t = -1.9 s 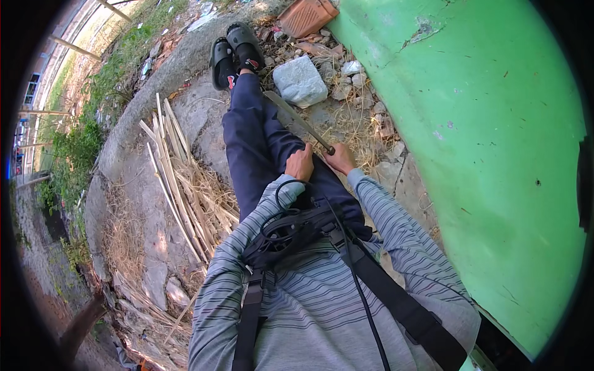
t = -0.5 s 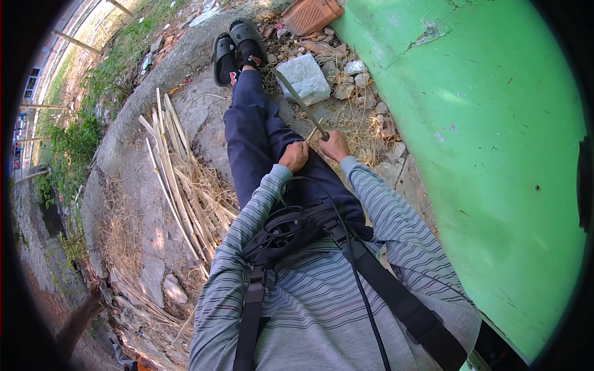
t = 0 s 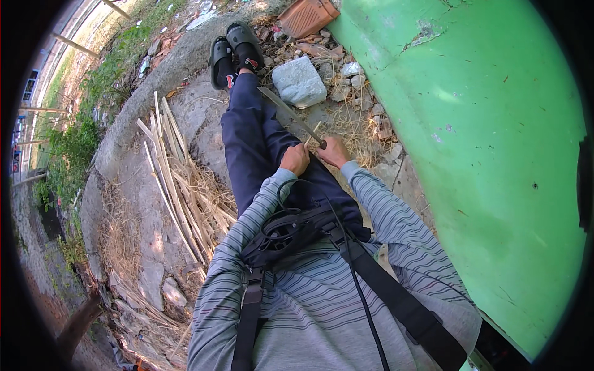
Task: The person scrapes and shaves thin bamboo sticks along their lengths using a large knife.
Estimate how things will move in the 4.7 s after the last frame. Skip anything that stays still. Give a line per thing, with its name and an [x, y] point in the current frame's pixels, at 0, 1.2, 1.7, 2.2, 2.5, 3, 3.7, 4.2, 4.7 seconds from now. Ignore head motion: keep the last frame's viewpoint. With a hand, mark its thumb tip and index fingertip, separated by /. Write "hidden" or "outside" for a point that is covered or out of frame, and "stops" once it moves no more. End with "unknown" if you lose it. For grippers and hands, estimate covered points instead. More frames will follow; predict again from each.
large machete knife: [292, 117] [302, 120] [326, 109] [294, 120] [290, 119] [293, 115] [298, 111] [307, 106] [324, 101]
right hand: [318, 145]/[324, 146] [323, 150]/[330, 151] [338, 145]/[343, 147] [314, 152]/[318, 154] [310, 147]/[315, 149] [311, 149]/[318, 151] [315, 145]/[322, 147] [324, 142]/[331, 144] [331, 140]/[335, 144]

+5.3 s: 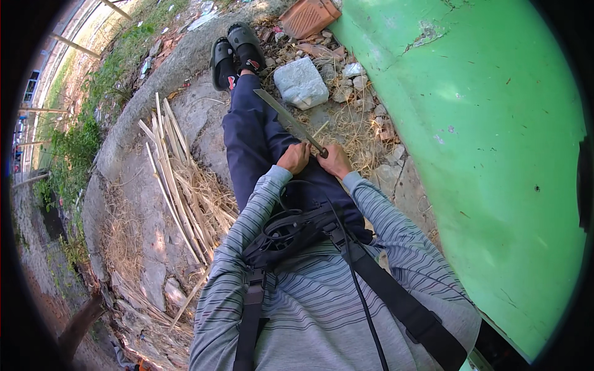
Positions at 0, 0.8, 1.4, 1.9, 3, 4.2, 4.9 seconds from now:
large machete knife: [292, 122] [300, 109] [297, 115] [283, 119] [347, 100] [352, 77] [349, 75]
thin bamboo stick: [314, 135] [308, 137] [308, 139] [310, 132] [322, 139] [308, 147] [288, 156]
left hand: [309, 147]/[307, 146] [305, 150]/[302, 149] [307, 151]/[304, 149] [303, 142]/[302, 146] [316, 148]/[313, 150] [301, 152]/[305, 160] [289, 166]/[289, 177]
right hand: [316, 153]/[319, 153] [322, 142]/[328, 142] [320, 143]/[327, 144] [309, 147]/[314, 147] [351, 132]/[356, 137] [324, 129]/[323, 128] [341, 113]/[342, 107]

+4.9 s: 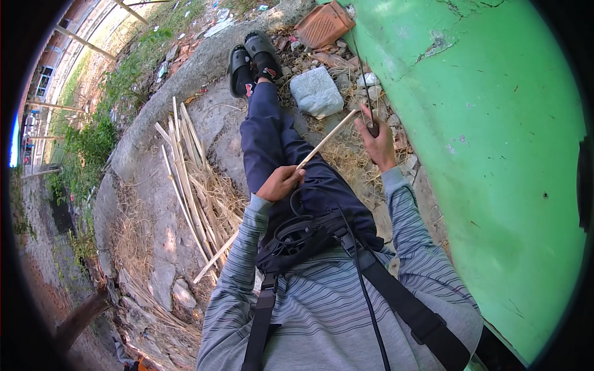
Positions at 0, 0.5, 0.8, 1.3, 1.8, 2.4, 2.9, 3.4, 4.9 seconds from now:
large machete knife: [365, 85] [308, 132] [321, 109] [318, 108] [313, 109] [320, 101] [336, 94] [355, 101] [342, 86]
thin bamboo stick: [304, 162] [318, 155] [314, 154] [312, 154] [310, 152] [308, 154] [302, 158] [303, 167] [318, 137]
left hand: [305, 172]/[305, 184] [320, 163]/[311, 170] [315, 165]/[307, 165] [312, 162]/[303, 167] [308, 161]/[300, 165] [307, 163]/[298, 167] [301, 166]/[293, 170] [303, 172]/[290, 186] [317, 143]/[314, 153]
right hand: [357, 123]/[358, 116] [342, 161]/[345, 153] [350, 146]/[351, 139] [349, 143]/[351, 137] [345, 142]/[348, 138] [348, 138]/[351, 135] [356, 130]/[357, 129] [347, 132]/[347, 132] [346, 139]/[348, 141]

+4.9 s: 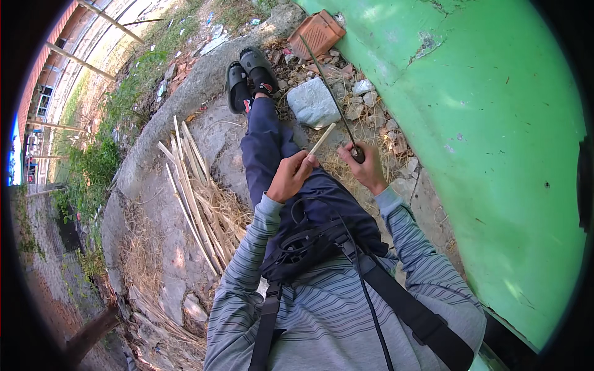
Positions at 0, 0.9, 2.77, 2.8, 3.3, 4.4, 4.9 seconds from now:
large machete knife: [333, 97] [320, 131] [302, 145] [301, 146] [305, 138] [329, 126] [303, 144]
thin bamboo stick: [314, 150] [322, 158] [319, 168] [318, 168] [316, 165] [319, 158] [317, 169]
left hand: [313, 156]/[312, 166] [324, 163]/[323, 171] [321, 174]/[316, 176] [320, 173]/[316, 175] [316, 174]/[311, 176] [316, 165]/[316, 177] [316, 172]/[318, 184]
right hand: [341, 150]/[344, 151] [340, 165]/[344, 163] [326, 171]/[332, 170] [325, 172]/[331, 171] [325, 167]/[333, 167] [347, 159]/[350, 162] [327, 168]/[335, 169]

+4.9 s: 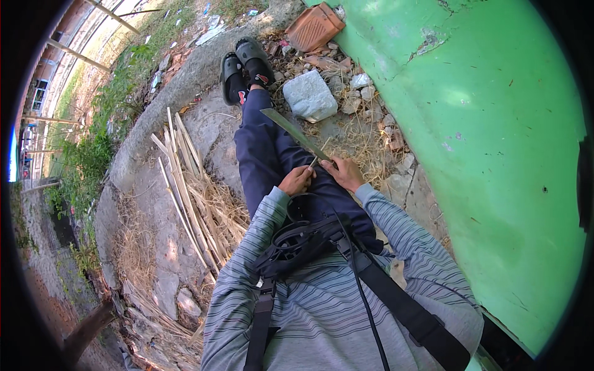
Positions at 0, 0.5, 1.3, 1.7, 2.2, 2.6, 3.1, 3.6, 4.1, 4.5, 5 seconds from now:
large machete knife: [299, 137] [295, 143] [301, 133] [307, 126] [342, 107] [347, 143] [340, 159] [334, 164] stops
thin bamboo stick: [313, 163] [316, 165] [314, 157] [316, 156] [324, 156] [297, 142] [277, 124] [283, 125] [287, 129] [280, 128] [294, 129]
left hand: [312, 166]/[314, 178] [316, 168]/[311, 171] [312, 162]/[310, 168] [313, 163]/[310, 169] [320, 162]/[317, 170] [288, 148]/[295, 164] [274, 131]/[276, 138] [279, 135]/[279, 141] [282, 142]/[282, 146] [279, 137]/[281, 142] [291, 140]/[291, 143]
right hand: [323, 163]/[331, 163] [322, 167]/[329, 167] [322, 156]/[327, 155] [327, 151]/[332, 153] [352, 136]/[358, 147] [357, 168]/[364, 172] [349, 179]/[358, 179] [339, 104]/[332, 96] [331, 81]/[330, 69] [340, 78]/[336, 64] [334, 72]/[327, 74]

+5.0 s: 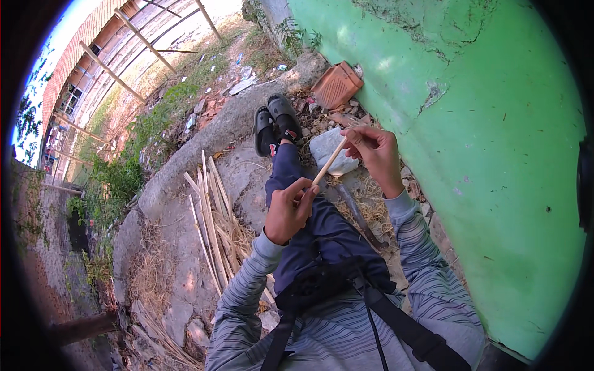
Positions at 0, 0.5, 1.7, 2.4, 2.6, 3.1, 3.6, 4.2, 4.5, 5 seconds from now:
thin bamboo stick: [317, 180] [316, 178] [325, 207] [330, 186] [322, 186] [261, 145] [277, 123] [301, 143] [306, 148] [318, 146]
left hand: [315, 189]/[315, 192] [316, 189]/[316, 191] [299, 236]/[302, 220] [266, 271]/[259, 264] [256, 269]/[256, 269] [269, 212]/[274, 215] [290, 163]/[300, 159] [306, 181]/[311, 177] [314, 184]/[317, 179] [323, 192]/[325, 185]
right hand: [348, 133]/[344, 135] [361, 127]/[361, 123] [393, 118]/[384, 116] [408, 88]/[402, 85] [399, 88]/[395, 84] [332, 160]/[326, 159] [309, 206]/[301, 214] [317, 200]/[311, 200] [325, 201]/[317, 202] [347, 199]/[340, 201]

